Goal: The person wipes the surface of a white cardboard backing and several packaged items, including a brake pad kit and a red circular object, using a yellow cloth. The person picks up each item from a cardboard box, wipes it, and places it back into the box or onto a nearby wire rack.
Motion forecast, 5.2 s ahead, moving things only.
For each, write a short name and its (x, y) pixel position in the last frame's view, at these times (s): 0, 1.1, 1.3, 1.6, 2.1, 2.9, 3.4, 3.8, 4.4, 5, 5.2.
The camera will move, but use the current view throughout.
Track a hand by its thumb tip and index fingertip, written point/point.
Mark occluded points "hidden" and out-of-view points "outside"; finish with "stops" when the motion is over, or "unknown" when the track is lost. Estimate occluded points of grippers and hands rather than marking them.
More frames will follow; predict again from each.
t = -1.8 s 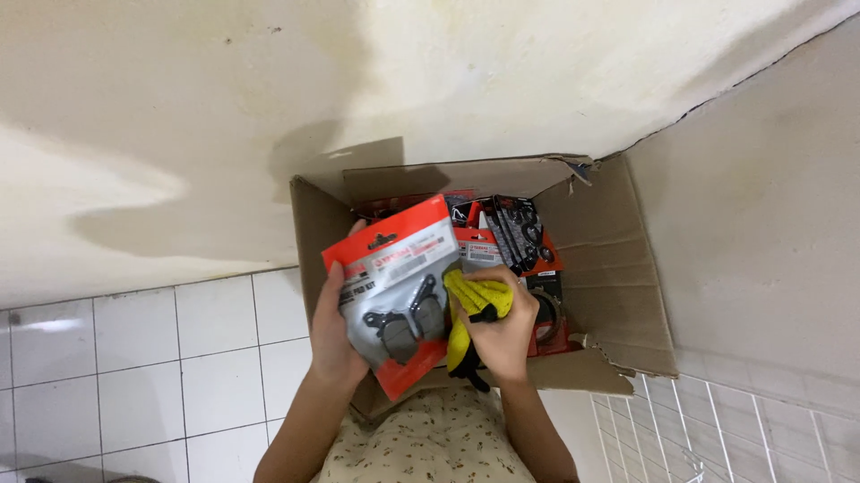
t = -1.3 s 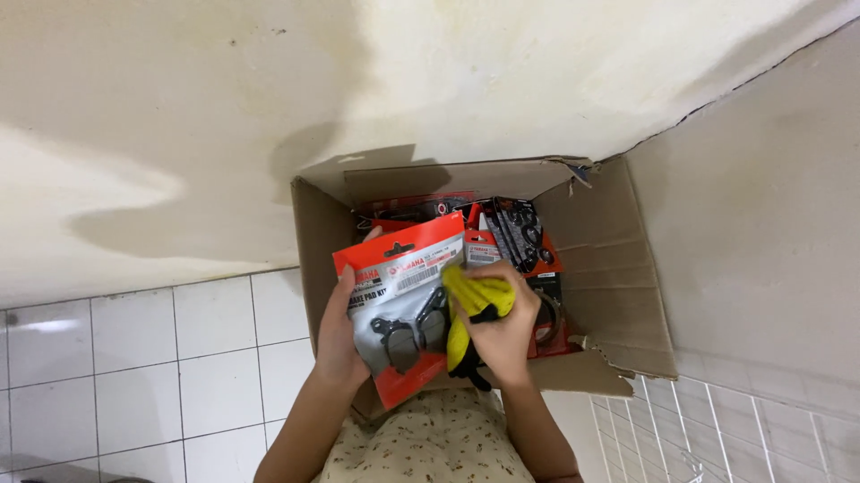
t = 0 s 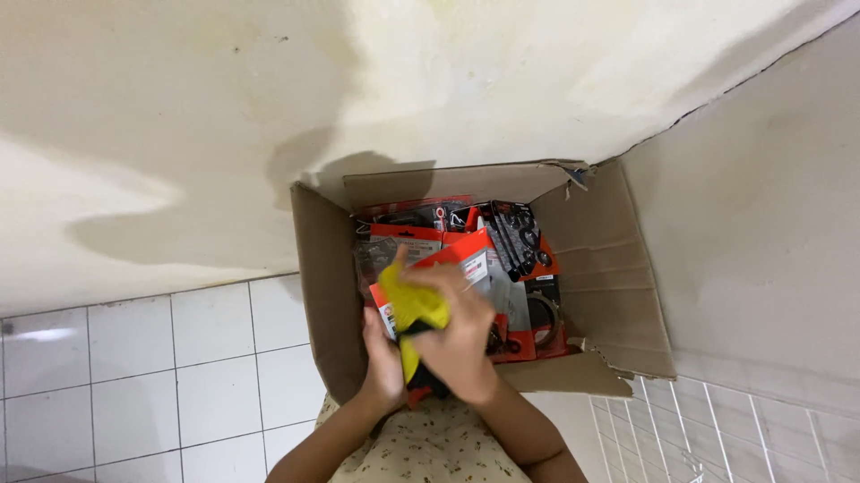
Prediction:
red and grey brake pad kit package: (437, 298) (414, 316) (424, 325) (421, 322) (421, 315) (419, 280) (395, 266) (392, 268) (393, 257) (396, 256) (388, 265)
yellow cloth with black trim: (413, 311) (479, 303) (468, 277) (483, 274) (467, 297) (424, 328) (468, 316) (450, 330) (412, 367) (478, 339) (486, 366)
left hand: (364, 310)/(406, 279) (396, 298)/(409, 263) (394, 285)/(415, 250) (388, 279)/(415, 246) (376, 275)/(428, 257) (365, 265)/(388, 229) (321, 263)/(340, 222) (319, 268)/(341, 227) (310, 264)/(352, 243) (306, 243)/(332, 213) (356, 310)/(384, 258)
right hand: (397, 303)/(403, 278) (471, 281)/(490, 266) (459, 273)/(462, 265) (440, 294)/(441, 289) (418, 313)/(422, 304) (401, 335)/(391, 313) (459, 315)/(464, 296) (433, 319)/(443, 306) (408, 363)/(413, 343) (475, 315)/(498, 306) (447, 358)/(461, 346)

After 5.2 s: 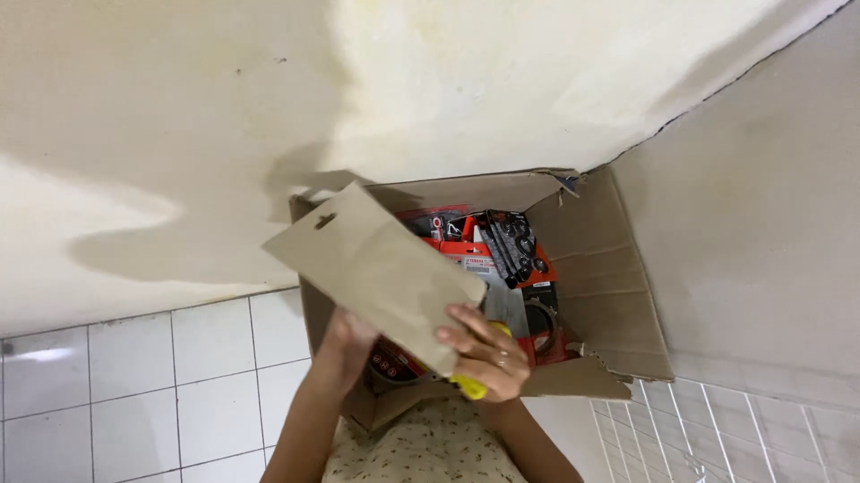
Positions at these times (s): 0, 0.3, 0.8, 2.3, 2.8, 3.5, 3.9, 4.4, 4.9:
red and grey brake pad kit package: (379, 276) (348, 269) (335, 273) (337, 271) (333, 268) (379, 278) (392, 281) (388, 273) (377, 271)
yellow cloth with black trim: (477, 373) (433, 383) (463, 326) (468, 327) (459, 322) (458, 315) (451, 325) (438, 346) (427, 362)
left hand: (347, 321)/(376, 270) (316, 312)/(351, 281) (292, 328)/(340, 275) (292, 326)/(330, 288) (288, 305)/(332, 268) (344, 306)/(382, 283) (359, 311)/(394, 291) (331, 302)/(388, 276) (324, 325)/(388, 297)
right hand: (439, 367)/(451, 355) (413, 395)/(423, 376) (450, 313)/(462, 297) (473, 327)/(466, 301) (442, 333)/(435, 324) (431, 324)/(430, 316) (424, 335)/(420, 329) (396, 366)/(401, 361) (385, 400)/(389, 388)

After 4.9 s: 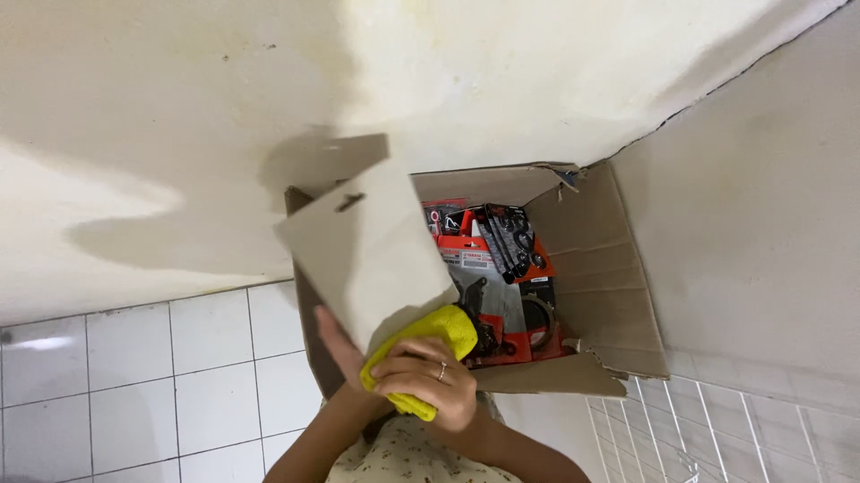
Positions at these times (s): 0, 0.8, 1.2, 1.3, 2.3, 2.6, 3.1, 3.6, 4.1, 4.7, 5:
red and grey brake pad kit package: (370, 262) (362, 267) (386, 273) (390, 278) (426, 299) (420, 296) (390, 298) (395, 272) (391, 314) (331, 286) (302, 276)
yellow cloth with black trim: (421, 354) (395, 370) (401, 369) (401, 366) (430, 381) (429, 382) (387, 377) (384, 322) (448, 257) (445, 290) (446, 313)
left hand: (317, 317)/(381, 289) (325, 333)/(360, 327) (368, 358)/(395, 322) (363, 350)/(395, 323) (400, 366)/(424, 345) (413, 334)/(435, 307) (379, 346)/(414, 297) (361, 359)/(391, 295) (383, 357)/(390, 338) (276, 334)/(308, 284) (237, 324)/(256, 274)
right hand: (378, 392)/(382, 381) (379, 341)/(387, 318) (372, 362)/(388, 339) (381, 342)/(392, 324) (415, 349)/(417, 348) (393, 350)/(399, 346) (350, 351)/(366, 343) (359, 292)/(366, 289) (435, 220)/(440, 223) (430, 263)/(437, 266) (432, 292)/(436, 296)

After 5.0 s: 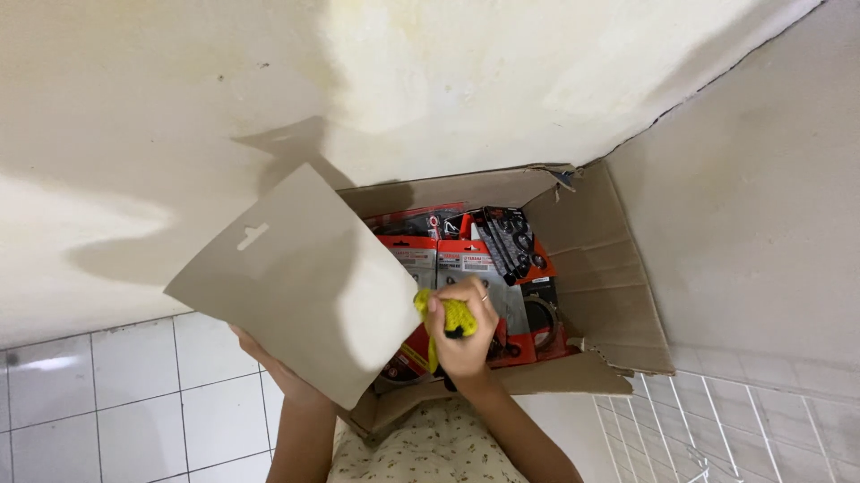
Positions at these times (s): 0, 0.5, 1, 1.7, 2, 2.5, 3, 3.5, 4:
red and grey brake pad kit package: (302, 286) (285, 275) (304, 279) (349, 287) (385, 286) (415, 294) (402, 332) (377, 314) (453, 348)
yellow cloth with black trim: (446, 319) (455, 347) (456, 328) (457, 309) (411, 358) (396, 348) (438, 300) (481, 327) hidden
left hand: (239, 336)/(257, 285) (224, 330)/(239, 275) (240, 319)/(256, 275) (287, 314)/(325, 275) (328, 320)/(380, 294) (361, 353)/(380, 329) (388, 332)/(360, 309) (342, 334)/(365, 300) (431, 342)/(441, 302)
right hand: (432, 298)/(436, 302) (437, 329)/(435, 309) (438, 322)/(446, 301) (452, 309)/(452, 277) (411, 342)/(406, 312) (374, 327)/(383, 303) (421, 264)/(432, 248) (466, 359)/(477, 311) (509, 427)/(500, 394)

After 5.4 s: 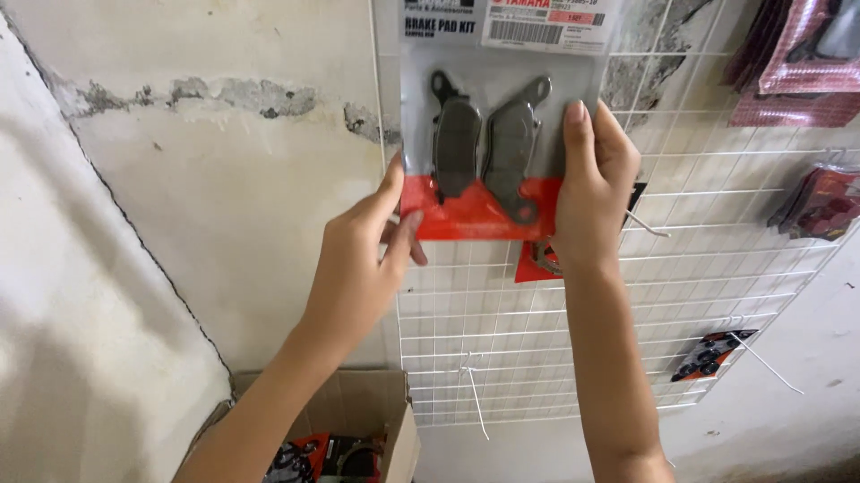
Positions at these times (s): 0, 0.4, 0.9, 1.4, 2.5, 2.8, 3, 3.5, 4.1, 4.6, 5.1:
red and grey brake pad kit package: (494, 107) (470, 105) (485, 113) hidden hidden hidden hidden hidden hidden hidden hidden
left hand: (418, 219)/(406, 147) (404, 195)/(390, 136) (401, 235)/(406, 220) (158, 336)/(180, 325) outside outside outside outside outside outside outside
right hand: (577, 103)/(553, 123) (540, 99)/(532, 133) (534, 155)/(575, 146) (182, 308)/(159, 314) outside/(200, 478) outside outside outside outside outside outside/(155, 482)

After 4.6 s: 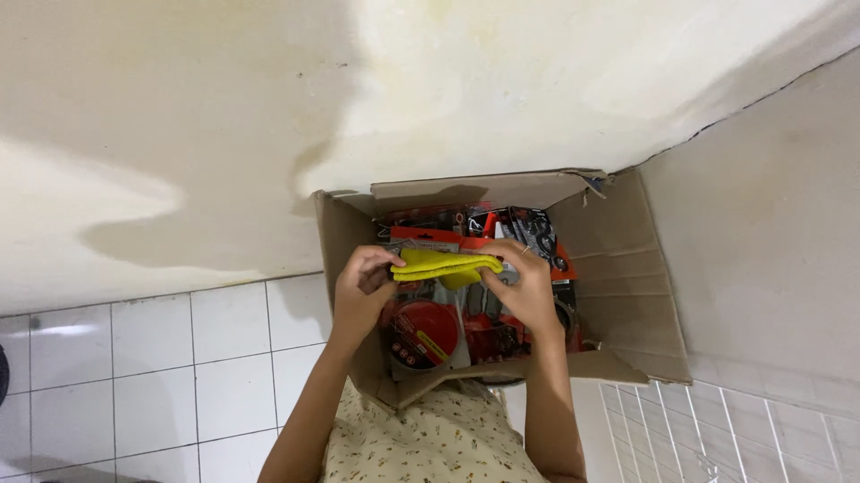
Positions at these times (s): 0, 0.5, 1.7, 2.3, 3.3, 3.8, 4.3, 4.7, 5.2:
yellow cloth with black trim: (445, 267) (459, 298) (433, 268) (433, 299) (435, 281) (443, 298) (440, 283) (434, 280) (451, 283)
left hand: (395, 285)/(391, 259) (419, 317)/(418, 252) (407, 284)/(398, 255) (420, 304)/(420, 287) (397, 287)/(403, 264) (389, 297)/(401, 300) (403, 293)/(401, 276) (408, 296)/(404, 261) (427, 319)/(427, 300)
right hand: (480, 270)/(481, 250) (490, 275)/(494, 266) (448, 292)/(459, 248) (453, 291)/(453, 264) (475, 281)/(471, 254) (487, 280)/(479, 278) (495, 256)/(477, 237) (460, 284)/(468, 238) (476, 274)/(479, 243)

